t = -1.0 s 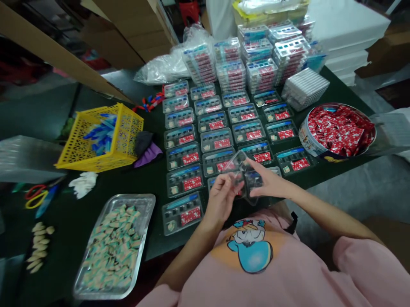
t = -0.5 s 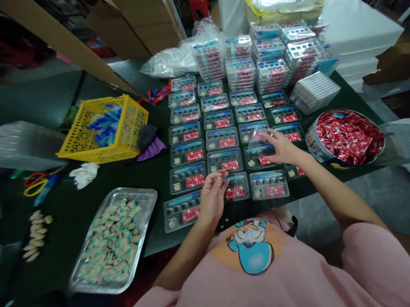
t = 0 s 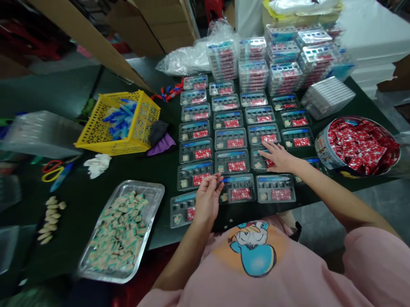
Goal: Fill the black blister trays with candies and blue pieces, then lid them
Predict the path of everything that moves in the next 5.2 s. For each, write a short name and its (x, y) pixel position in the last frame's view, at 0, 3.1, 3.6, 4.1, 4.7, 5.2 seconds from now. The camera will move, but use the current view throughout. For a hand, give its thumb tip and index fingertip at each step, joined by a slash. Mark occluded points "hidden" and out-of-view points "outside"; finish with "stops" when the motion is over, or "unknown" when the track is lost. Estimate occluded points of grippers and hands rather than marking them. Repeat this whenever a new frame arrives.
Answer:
thick stack of clear lids: hidden hidden (158, 249) (233, 219) (240, 226) (237, 223)

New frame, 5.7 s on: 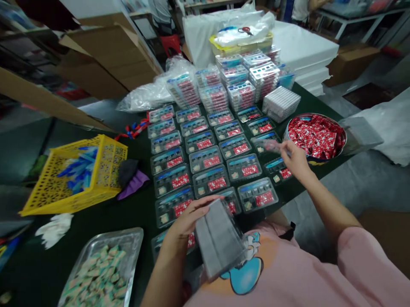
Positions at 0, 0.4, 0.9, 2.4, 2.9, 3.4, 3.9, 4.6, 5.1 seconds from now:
thick stack of clear lids: (220, 237) (217, 224) (217, 213) (217, 211) (217, 217) (217, 221) (214, 223) (214, 217) (214, 211)
clear plastic lid: (272, 146) (249, 111) (246, 113) (247, 113) (227, 128) (232, 145) (228, 135) (225, 127) (248, 113)
left hand: (211, 208)/(220, 198) (207, 198)/(216, 191) (208, 193)/(216, 187) (207, 192)/(216, 187) (208, 194)/(217, 188) (208, 197)/(217, 191) (204, 198)/(214, 191) (204, 195)/(212, 189) (203, 192)/(212, 186)
right hand: (280, 150)/(276, 147) (258, 113)/(251, 110) (250, 117)/(245, 115) (247, 117)/(246, 113) (237, 135)/(235, 140) (233, 147)/(232, 129) (215, 146)/(224, 130) (229, 126)/(224, 125) (246, 118)/(240, 117)

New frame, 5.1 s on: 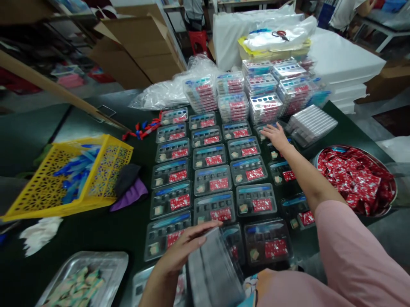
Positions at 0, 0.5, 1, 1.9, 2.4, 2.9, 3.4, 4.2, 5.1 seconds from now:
thick stack of clear lids: (215, 269) (216, 268) (217, 293) (235, 294) (213, 295) outside outside outside (242, 300)
left hand: (206, 237)/(217, 225) (207, 237)/(218, 225) (207, 254)/(219, 237) (179, 292)/(195, 248) (179, 281)/(221, 255) unknown
right hand: (266, 136)/(260, 133) (264, 141)/(261, 136) (231, 259)/(224, 221) outside/(237, 252) outside/(226, 262) outside outside (272, 305)/outside (236, 240)/(241, 244)

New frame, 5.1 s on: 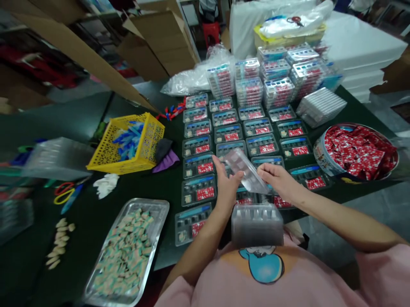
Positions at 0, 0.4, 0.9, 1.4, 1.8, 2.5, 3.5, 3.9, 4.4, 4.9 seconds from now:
thin stack of clear lids: (245, 171) (247, 168) (242, 164) (240, 165) (242, 164) (234, 162) (238, 161) stops
clear plastic lid: hidden hidden (267, 143) (262, 142) (266, 138) (268, 151) (255, 173) (257, 178) (253, 177) (256, 174)
left hand: (245, 173)/(217, 155) (254, 168)/(246, 154) (247, 162)/(247, 157) (247, 164)/(243, 156) (233, 158)/(245, 154) (226, 157)/(236, 154) (254, 172)/(252, 172) (254, 172)/(251, 175) (256, 174)/(252, 178) (256, 173)/(253, 178)
right hand: (255, 173)/(258, 180) (252, 170)/(255, 179) (279, 153)/(280, 158) (277, 149)/(275, 147) (282, 141)/(276, 139) (268, 161)/(261, 147) (258, 188)/(248, 164) (257, 189)/(245, 167) (258, 184)/(244, 166) (260, 176)/(247, 165)

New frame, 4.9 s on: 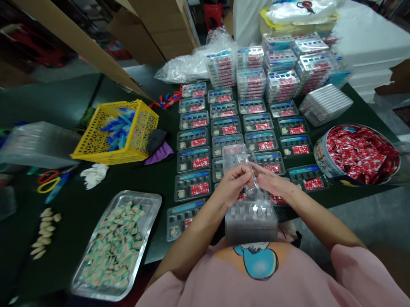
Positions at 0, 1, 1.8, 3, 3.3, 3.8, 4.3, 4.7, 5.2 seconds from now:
thin stack of clear lids: (234, 158) (234, 158) (234, 158) (234, 158) (234, 158) (234, 158) (233, 156) (238, 159) (247, 164)
clear plastic lid: (254, 175) (289, 124) (293, 125) stops
clear plastic lid: hidden (258, 156) (257, 149) (293, 145) stops
left hand: (253, 174)/(249, 178) (236, 159)/(234, 165) (249, 159)/(248, 164) (238, 177)/(238, 179) (227, 199)/(227, 194) (229, 206)/(236, 201) (210, 178)/(212, 175) (235, 159)/(239, 154) (250, 161)/(244, 150)
right hand: (257, 176)/(244, 163) (294, 135)/(284, 119) (257, 163)/(252, 139) (300, 158)/(287, 140) (282, 195)/(269, 168) (256, 195)/(247, 189) (248, 171)/(246, 173) (252, 186)/(252, 188) (262, 189)/(259, 176)

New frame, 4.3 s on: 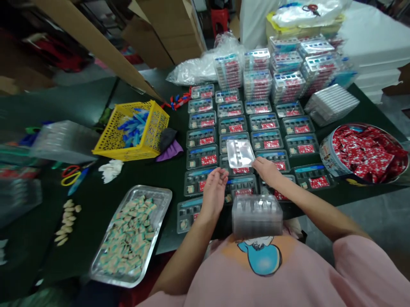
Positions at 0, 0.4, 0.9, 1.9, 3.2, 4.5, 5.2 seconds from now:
thin stack of clear lids: (240, 153) (246, 156) (255, 160) (249, 162) (262, 167) (259, 162) (256, 161)
left hand: (219, 172)/(221, 170) (243, 155)/(247, 151) (258, 157)/(251, 147) (234, 158)/(256, 153) (262, 171)/(258, 169) (252, 161)/(248, 163) (257, 166)/(254, 167)
right hand: (255, 167)/(253, 170) (259, 181)/(259, 184) (269, 183)/(266, 171) (264, 174)/(264, 155) (260, 180)/(260, 157) (268, 173)/(268, 155) (253, 176)/(256, 155)

